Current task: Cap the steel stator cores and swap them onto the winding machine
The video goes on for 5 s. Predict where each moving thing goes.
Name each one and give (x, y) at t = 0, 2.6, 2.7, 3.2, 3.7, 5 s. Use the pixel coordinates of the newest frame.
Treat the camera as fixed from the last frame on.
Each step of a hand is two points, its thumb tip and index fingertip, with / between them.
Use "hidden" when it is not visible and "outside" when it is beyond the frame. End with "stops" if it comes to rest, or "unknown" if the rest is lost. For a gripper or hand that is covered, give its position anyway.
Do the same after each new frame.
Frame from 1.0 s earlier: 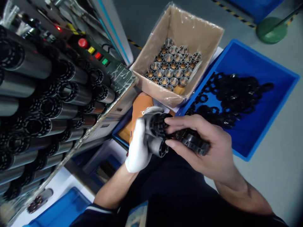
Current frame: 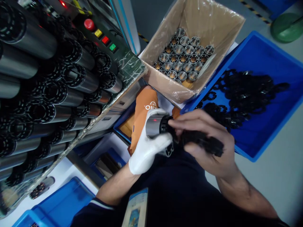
pair of steel stator cores: (158, 131) (165, 138) (165, 137) (169, 144) (164, 141) (150, 132)
bunch of black plastic end caps: hidden (231, 105) (240, 104) (191, 140) (179, 138) (170, 145)
left hand: (159, 128)/(160, 117) (160, 124)/(169, 127) (161, 118)/(168, 124) (156, 129)/(172, 123) (158, 134)/(165, 123) (134, 115)/(152, 117)
right hand: (178, 147)/(171, 124) (227, 103)/(222, 99) (232, 103)/(227, 94) (180, 133)/(184, 137) (176, 130)/(174, 136) (165, 159)/(177, 147)

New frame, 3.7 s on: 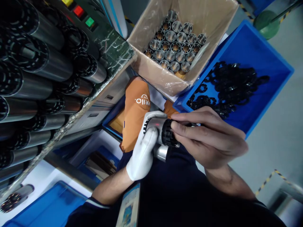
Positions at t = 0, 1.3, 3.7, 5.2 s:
pair of steel stator cores: (158, 136) (142, 128) hidden hidden
bunch of black plastic end caps: (175, 132) (166, 141) hidden hidden
left hand: (151, 129)/(159, 117) (123, 109)/(144, 110) unknown
right hand: (171, 124)/(170, 130) (160, 156)/(173, 142) unknown

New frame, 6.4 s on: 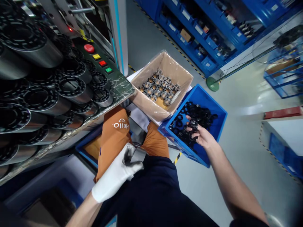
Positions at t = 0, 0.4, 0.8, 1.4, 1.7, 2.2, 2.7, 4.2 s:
pair of steel stator cores: (136, 155) (141, 150) (135, 148) (134, 151) (134, 153) (132, 158) hidden (129, 147)
bunch of black plastic end caps: (193, 126) (189, 134) (175, 162) (156, 166) (155, 167) (164, 167) (165, 163) (151, 163)
left hand: (144, 160)/(135, 157) (153, 159)/(143, 139) (151, 153)/(138, 135) unknown
right hand: (190, 120)/(187, 120) (178, 132)/(191, 131) (161, 169)/(162, 146) (142, 165)/(142, 145) (140, 165)/(141, 145) (155, 157)/(152, 149) (148, 162)/(153, 149) (137, 163)/(143, 142)

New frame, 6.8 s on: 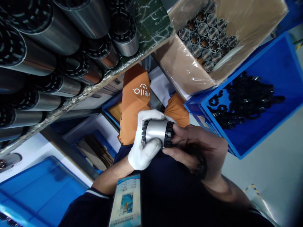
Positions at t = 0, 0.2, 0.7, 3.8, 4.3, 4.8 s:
pair of steel stator cores: (157, 132) (150, 123) (151, 124) hidden hidden hidden
pair of steel stator cores: hidden hidden hidden hidden (228, 33) (189, 118)
bunch of black plastic end caps: (196, 159) (196, 141) (179, 142) hidden hidden hidden
bunch of black plastic end caps: hidden hidden hidden (209, 113) (215, 118) (225, 117)
left hand: (150, 137)/(147, 124) (163, 129)/(154, 110) (125, 100)/(153, 104) unknown
right hand: (159, 149)/(170, 129) (179, 128)/(172, 121) (180, 136)/(178, 127) (206, 118)/(206, 105) (208, 120)/(209, 116) (218, 122)/(214, 113)

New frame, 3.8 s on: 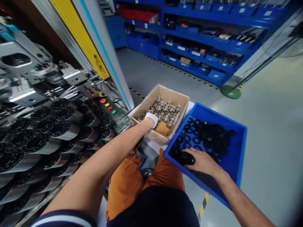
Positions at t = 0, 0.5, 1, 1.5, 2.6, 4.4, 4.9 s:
pair of steel stator cores: hidden (163, 115) (146, 173) (137, 182) (126, 184) (123, 178) (125, 175)
bunch of black plastic end caps: (187, 158) (192, 162) (194, 161) (184, 169) (139, 192) (140, 199) (146, 185)
right hand: (185, 164)/(182, 151) (187, 167)/(188, 161) (189, 167)/(187, 159) (176, 168)/(181, 157) (133, 194)/(127, 174) (129, 201)/(127, 189) (135, 195)/(132, 171)

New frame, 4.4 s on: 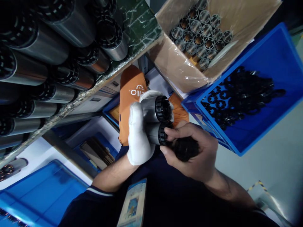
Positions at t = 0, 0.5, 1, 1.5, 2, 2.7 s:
pair of steel stator cores: (154, 120) (158, 117) (155, 121) (157, 131) (156, 130) (151, 121)
bunch of black plastic end caps: (185, 148) (193, 134) (179, 125) (182, 131) (183, 140) (201, 136)
left hand: (123, 100)/(161, 96) (149, 111)/(142, 98) (145, 102)/(160, 107) (142, 115)/(161, 112) (145, 120)/(161, 112) (162, 120)/(157, 107)
right hand: (162, 145)/(164, 134) (167, 140)/(172, 113) (155, 132)/(164, 115) (160, 142)/(173, 120) (164, 142)/(163, 127) (180, 140)/(188, 136)

